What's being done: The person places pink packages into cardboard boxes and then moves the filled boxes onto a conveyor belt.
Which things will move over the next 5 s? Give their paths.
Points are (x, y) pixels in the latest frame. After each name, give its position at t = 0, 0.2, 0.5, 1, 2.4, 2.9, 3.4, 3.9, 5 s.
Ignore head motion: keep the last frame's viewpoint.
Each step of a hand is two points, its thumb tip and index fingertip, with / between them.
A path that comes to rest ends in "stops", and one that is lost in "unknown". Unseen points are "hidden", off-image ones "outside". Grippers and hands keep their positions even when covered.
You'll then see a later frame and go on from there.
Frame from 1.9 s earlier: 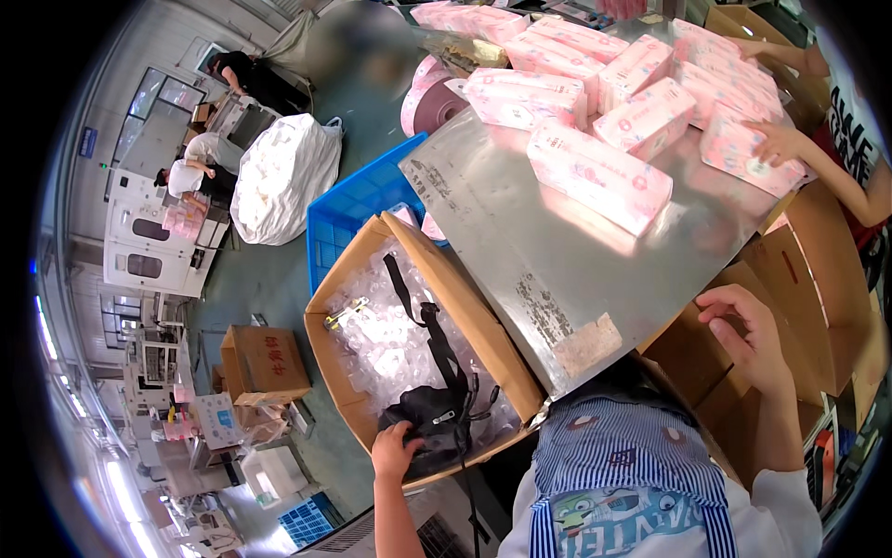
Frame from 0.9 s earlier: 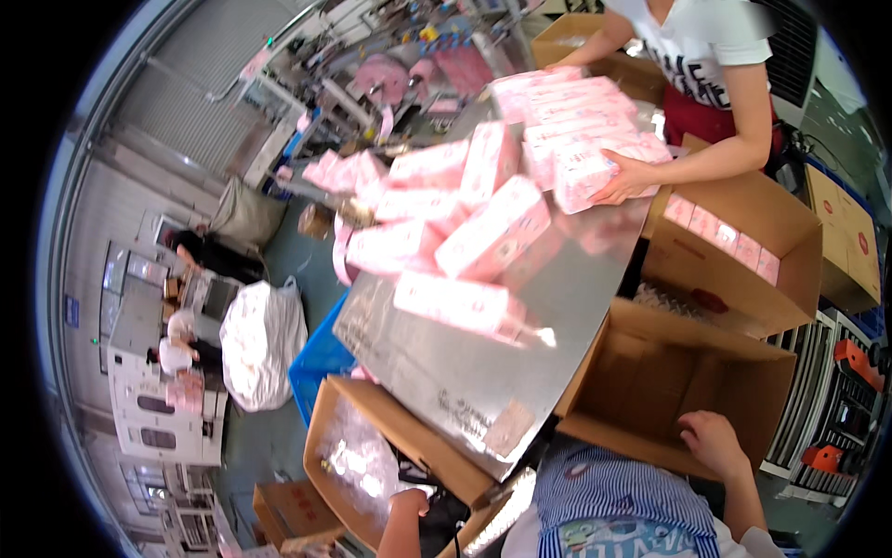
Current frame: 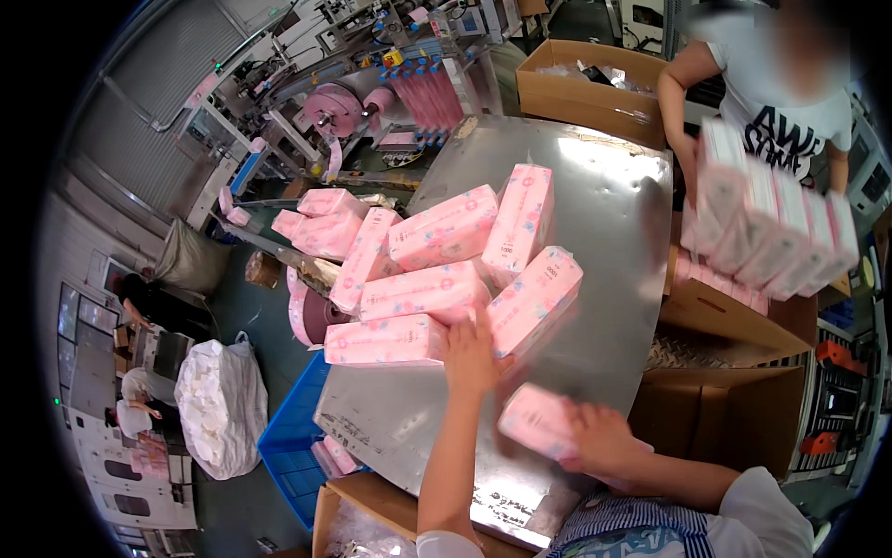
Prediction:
pink tissue package: (557, 430) (606, 378) (600, 380) (697, 430) hidden hidden hidden hidden (666, 408)
pink tissue package: (530, 304) (538, 356) (548, 388) (664, 428) (644, 415) stops
pink tissue package: (386, 342) (386, 342) (386, 342) (386, 342) (399, 389) (433, 481) (427, 449) (495, 478) (686, 418)
pink tissue package: (422, 293) (422, 293) (422, 293) (422, 293) (456, 361) (463, 435) (479, 424) (552, 448) (708, 425)
pink tissue package: (443, 227) (443, 227) (443, 227) (443, 227) (443, 227) (407, 291) (485, 381) (637, 418) (722, 431)
left hand: (513, 360)/(484, 311) (540, 405)/(506, 354) (550, 420)/(538, 394) (656, 462)/(647, 411) (449, 380)/(426, 377) (445, 484)/(428, 483) (432, 455)/(427, 443) (526, 503)/(517, 476) (659, 431)/(661, 414)
right hand: (570, 459)/(575, 399) (602, 391)/(634, 345) (604, 399)/(609, 364) (701, 438)/(695, 420) (484, 349)/(489, 348) (441, 298)/(409, 264) (494, 379)/(491, 344) (639, 477)/(658, 391) (693, 456)/(690, 448)

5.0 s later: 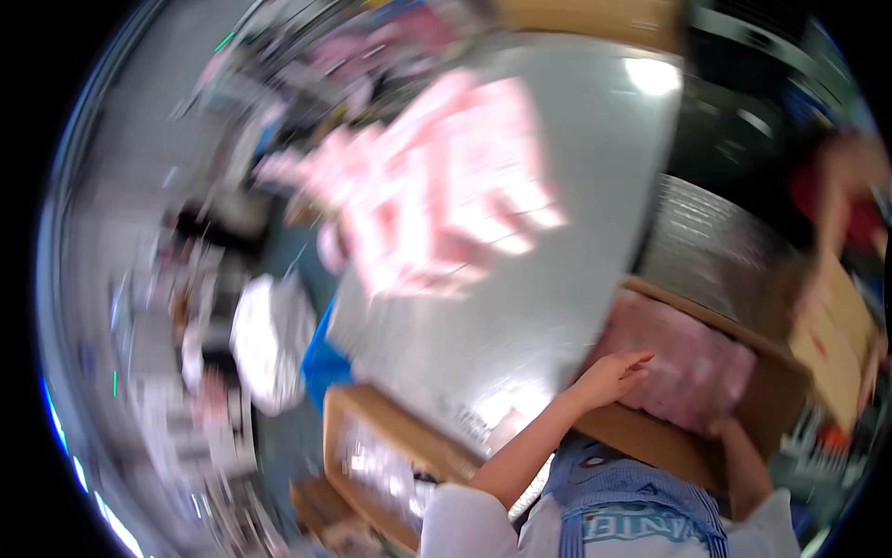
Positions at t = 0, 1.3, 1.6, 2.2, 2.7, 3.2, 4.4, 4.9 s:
pink tissue package: hidden (436, 212) (436, 212) (436, 212) (436, 212) (436, 212) (654, 397) (615, 356)
pink tissue package: (479, 170) (479, 170) (479, 170) (479, 170) (479, 170) (479, 170) (695, 425) (656, 371)
small clear plastic packet: hidden hidden (391, 480) (584, 375) (550, 366) hidden hidden hidden
left hand: (633, 373)/(639, 355) (405, 460)/(389, 450) (402, 480)/(395, 475) (574, 382)/(559, 355) (545, 372)/(540, 357) (400, 362)/(382, 348) (627, 429)/(628, 369) (568, 327)/(557, 308)
right hand: (699, 408)/(697, 398) (682, 379)/(680, 375) (699, 387)/(696, 383) (606, 373)/(604, 359) (629, 394)/(626, 381) (580, 336)/(574, 326) (679, 460)/(710, 416) (655, 400)/(666, 392)

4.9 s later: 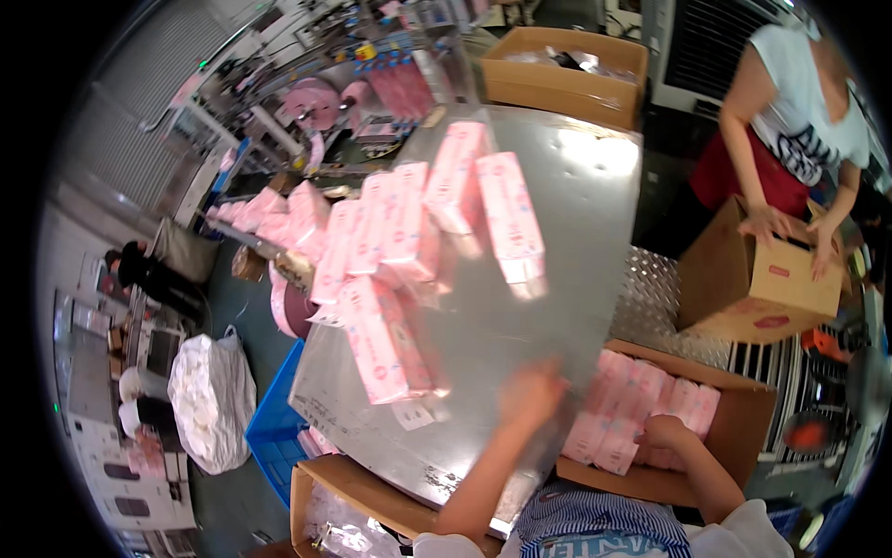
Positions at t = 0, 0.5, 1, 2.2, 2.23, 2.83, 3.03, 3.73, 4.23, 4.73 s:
cardboard box: (662, 423) (662, 423) (662, 423) (662, 423) (662, 423) (662, 423) (668, 416) (716, 410) (726, 422) (732, 427)
pink tissue package: (383, 339) (416, 396) (416, 402) (467, 435) (482, 435) (682, 423) (688, 427) (740, 436) (740, 436) hidden
pink tissue package: (408, 220) (389, 230) (461, 374) (528, 412) (539, 412) (664, 417) (664, 417) (664, 417) (664, 417) hidden
pink tissue package: (510, 216) (510, 216) (502, 215) (619, 405) (637, 409) (733, 430) (745, 439) (809, 446) (809, 446) hidden
left hand: (554, 387)/(540, 371) (461, 437)/(401, 415) (438, 423)/(400, 409) (494, 464)/(489, 428) (502, 463)/(498, 427) (638, 441)/(642, 417) (630, 446)/(640, 425) (614, 400)/(609, 384) (681, 445)/(679, 418) (659, 431)/(634, 409)
right hand: (635, 441)/(643, 432) (435, 284)/(427, 264) (499, 303)/(480, 288) (609, 456)/(633, 380) (624, 461)/(650, 384) (711, 453)/(720, 439) (696, 468)/(697, 459) (760, 447)/(763, 437) (717, 486)/(725, 454) (762, 373)/(770, 368)

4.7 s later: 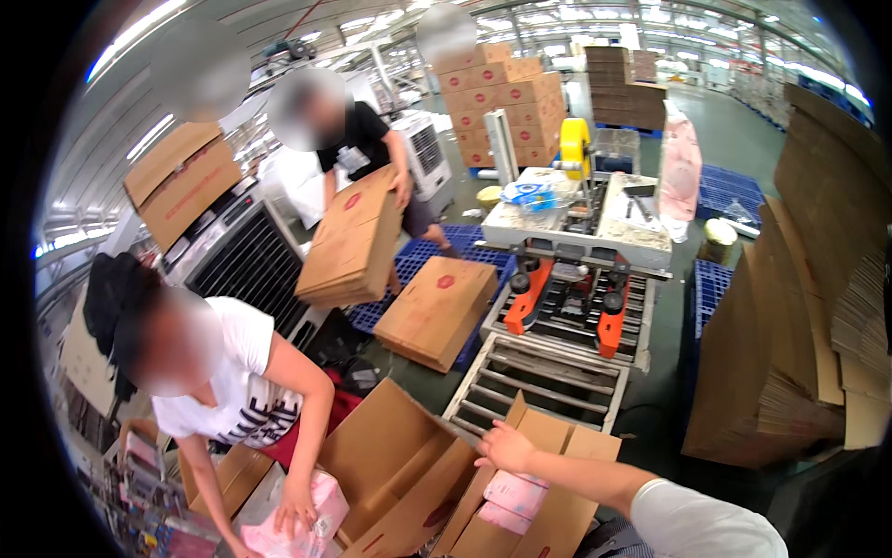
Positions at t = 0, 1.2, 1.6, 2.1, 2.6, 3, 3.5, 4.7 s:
cardboard box: (537, 495) (535, 340) (547, 318) (573, 297) (573, 297) (573, 297) hidden hidden
left hand: outside (512, 394)/(495, 404) (556, 446)/(549, 446) (555, 512)/(546, 506) (581, 501)/(572, 493) (586, 505)/(576, 499) (591, 513)/(555, 500) outside
right hand: (481, 470)/(483, 455) (536, 330)/(538, 314) (560, 378)/(549, 354) (628, 437)/(622, 419) unknown

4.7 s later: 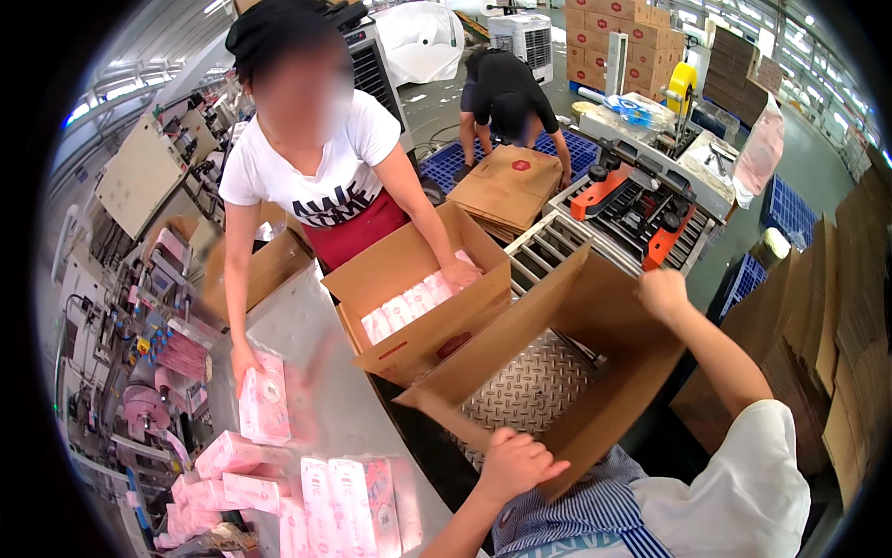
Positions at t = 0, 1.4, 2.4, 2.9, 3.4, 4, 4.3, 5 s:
cardboard box: (544, 370) (504, 402) (557, 388) (556, 387) (499, 417) stops
three pink tissue packages: (341, 509) (341, 509) (341, 509) (341, 509) (334, 525) (347, 508) (401, 518) (480, 440)
left hand: (558, 461)/(534, 467) (402, 447)/(387, 443) (479, 465)/(462, 458) (471, 468)/(453, 467) (316, 553)/(313, 557) (324, 527)/(344, 522) (338, 525)/(378, 521) (470, 452)/(452, 445)
right hand: (638, 300)/(645, 301) (593, 354)/(593, 367) (640, 304)/(636, 295) (651, 311)/(651, 306) (535, 384)/(517, 362) (378, 479)/(385, 460) (423, 438)/(445, 452) (501, 419)/(503, 410)

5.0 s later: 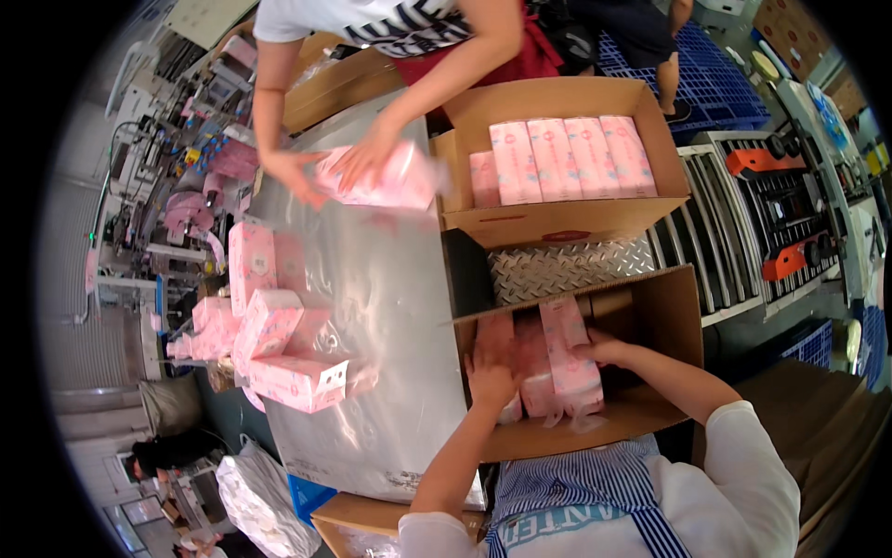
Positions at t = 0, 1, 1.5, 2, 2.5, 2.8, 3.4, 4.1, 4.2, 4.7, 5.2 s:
three pink tissue packages: (537, 365) (548, 351) (527, 354) stops
pink tissue package: (297, 382) (297, 382) (329, 405) (368, 410) (478, 378) (607, 328) stops
pink tissue package: hidden (271, 339) (265, 356) (339, 367) (532, 345) (645, 320) (643, 313) hidden hidden hidden (614, 343)
small clear plastic packet: hidden hidden hidden hidden hidden hidden hidden (406, 533) (410, 546) (371, 513) (521, 375)
left hand: (518, 369)/(503, 351) (504, 374)/(504, 369) (364, 413)/(354, 406) (371, 425)/(366, 416) (498, 441)/(485, 404) (606, 331)/(596, 327) (362, 507)/(360, 504) (412, 527)/(400, 537) (408, 537)/(403, 546) (357, 520)/(354, 509) (495, 371)/(506, 364)
right hand: (569, 354)/(572, 338) (575, 363)/(577, 344) (299, 351)/(272, 327) (350, 388)/(334, 351) (550, 417)/(546, 330) (648, 340)/(668, 293) (614, 288)/(606, 274) (563, 337)/(555, 332) (555, 342)/(547, 336) (448, 452)/(432, 435) (525, 371)/(524, 359)

